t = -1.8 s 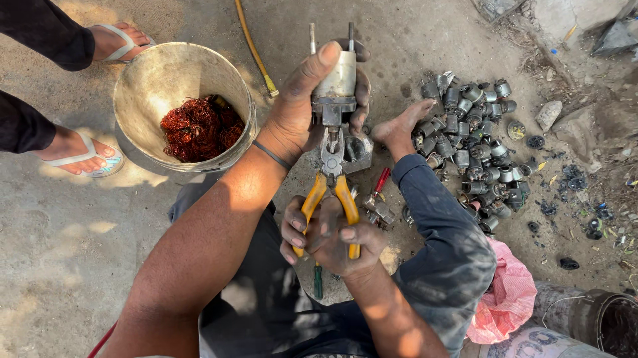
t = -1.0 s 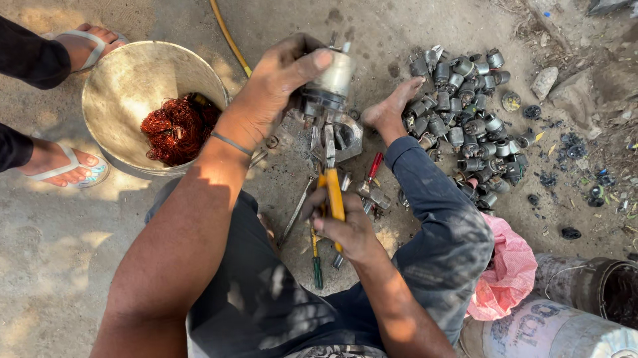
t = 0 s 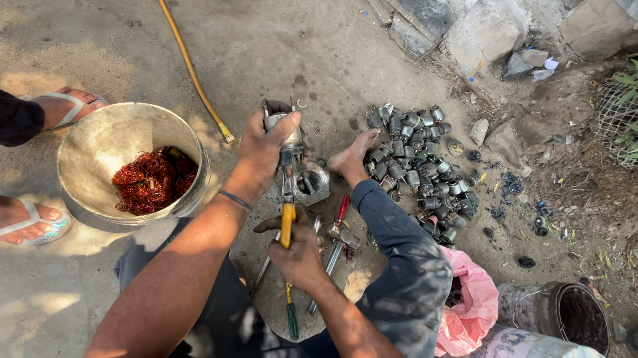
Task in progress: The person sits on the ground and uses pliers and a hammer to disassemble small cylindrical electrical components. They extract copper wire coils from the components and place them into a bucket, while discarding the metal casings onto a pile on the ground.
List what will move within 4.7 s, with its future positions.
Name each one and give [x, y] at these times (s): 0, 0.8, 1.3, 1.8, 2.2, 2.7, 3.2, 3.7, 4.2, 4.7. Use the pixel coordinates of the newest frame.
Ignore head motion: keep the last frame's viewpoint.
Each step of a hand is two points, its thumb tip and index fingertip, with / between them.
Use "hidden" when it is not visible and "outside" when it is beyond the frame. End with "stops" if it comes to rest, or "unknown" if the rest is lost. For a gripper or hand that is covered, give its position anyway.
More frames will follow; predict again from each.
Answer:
yellow-handled pliers: [288, 204] [284, 238] [285, 226] [286, 211] [289, 236] [275, 210] [358, 232] [299, 220] [281, 232] [289, 232]
cylindrical metal solenoid with two studs: [286, 134] [291, 155] [286, 142] [274, 135] [267, 149] [263, 131] [389, 160] [263, 128] [269, 149] [278, 151]
left hand: [296, 120]/[290, 117] [289, 118]/[317, 128] [285, 117]/[296, 116] [299, 120]/[274, 121] [253, 119]/[287, 117] [300, 127]/[271, 128] [390, 139]/[403, 135] [261, 109]/[262, 101] [269, 118]/[275, 116] [282, 120]/[283, 123]
right hand: [277, 248]/[265, 233] [286, 291]/[261, 281] [299, 278]/[268, 266] [277, 245]/[273, 233] [299, 291]/[278, 286] [273, 246]/[270, 233] [345, 244]/[336, 246] [297, 269]/[284, 244] [309, 276]/[259, 259] [301, 278]/[278, 262]

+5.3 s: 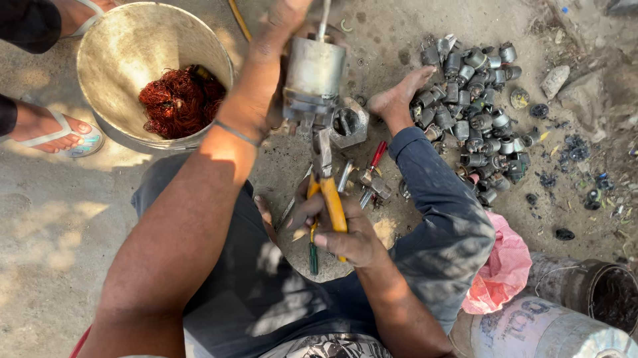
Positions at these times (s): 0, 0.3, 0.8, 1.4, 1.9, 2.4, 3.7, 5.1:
yellow-handled pliers: [326, 186] [328, 180] [331, 164] [323, 162] [332, 188] [320, 155] [320, 180] [322, 164]
cylindrical metal solenoid with two studs: [314, 79] [319, 85] [330, 72] [324, 80] [323, 79] [322, 68] [329, 79] [332, 78]
left hand: [306, 4]/[355, 21] [315, 33]/[357, 45] [330, 25]/[333, 38] [343, 38]/[327, 51] [308, 33]/[348, 40] [358, 57]/[324, 43] [327, 39]/[345, 42] [348, 44]/[338, 52]
right hand: [323, 243]/[301, 224] [342, 240]/[316, 230] [316, 208]/[305, 187] [308, 199]/[300, 181] [335, 243]/[308, 222] [309, 190]/[306, 171] [340, 239]/[283, 203] [305, 206]/[302, 187]

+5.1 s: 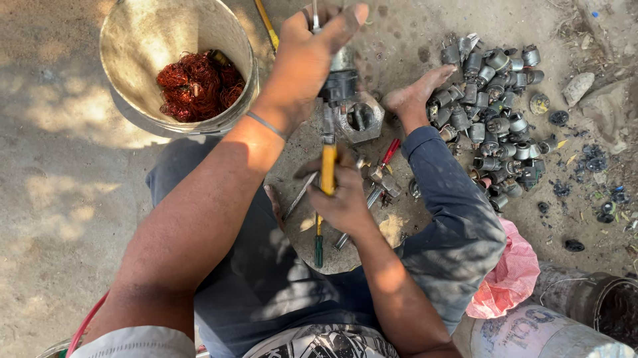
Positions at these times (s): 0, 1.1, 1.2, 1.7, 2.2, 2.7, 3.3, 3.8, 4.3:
yellow-handled pliers: [328, 151] [346, 144] [356, 157] [350, 159] [344, 160] [342, 163] [355, 170] [331, 146] [342, 177]
cylindrical metal solenoid with two studs: [339, 62] [343, 43] [357, 63] [360, 51] [351, 50] [341, 59] [343, 48] [339, 51] [364, 73]
left hand: [356, 24]/[345, 35] [381, 43]/[352, 40] [383, 39]/[364, 48] [366, 27]/[393, 20] [340, 1]/[370, 18] [359, 14]/[350, 20] outside [369, 32]/[345, 34] [328, 1]/[382, 27]
right hand: [310, 193]/[308, 175] [332, 182]/[329, 158] [336, 193]/[329, 167] [351, 217]/[327, 200] [336, 216]/[312, 198] [334, 214]/[310, 193] [347, 230]/[321, 209] [315, 186]/[306, 167] [354, 248]/[321, 232]

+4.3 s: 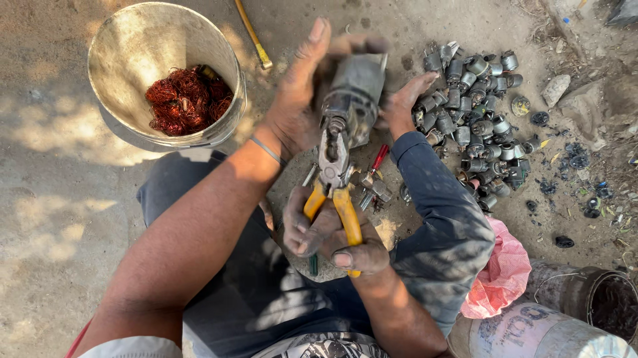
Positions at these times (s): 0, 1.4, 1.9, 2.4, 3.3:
yellow-handled pliers: [332, 191] [324, 187] [332, 183] [326, 170] [335, 176]
cylindrical metal solenoid with two studs: [354, 92] [302, 79] [325, 77] [324, 72] [309, 60]
left hand: [319, 24]/[371, 47] [264, 11]/[331, 25] [323, 38]/[350, 47] [337, 36]/[329, 27] [295, 16]/[325, 25]
right hand: [344, 262]/[311, 246] [332, 248]/[301, 226] [353, 247]/[309, 228] [307, 217]/[294, 195] [357, 240]/[304, 208]

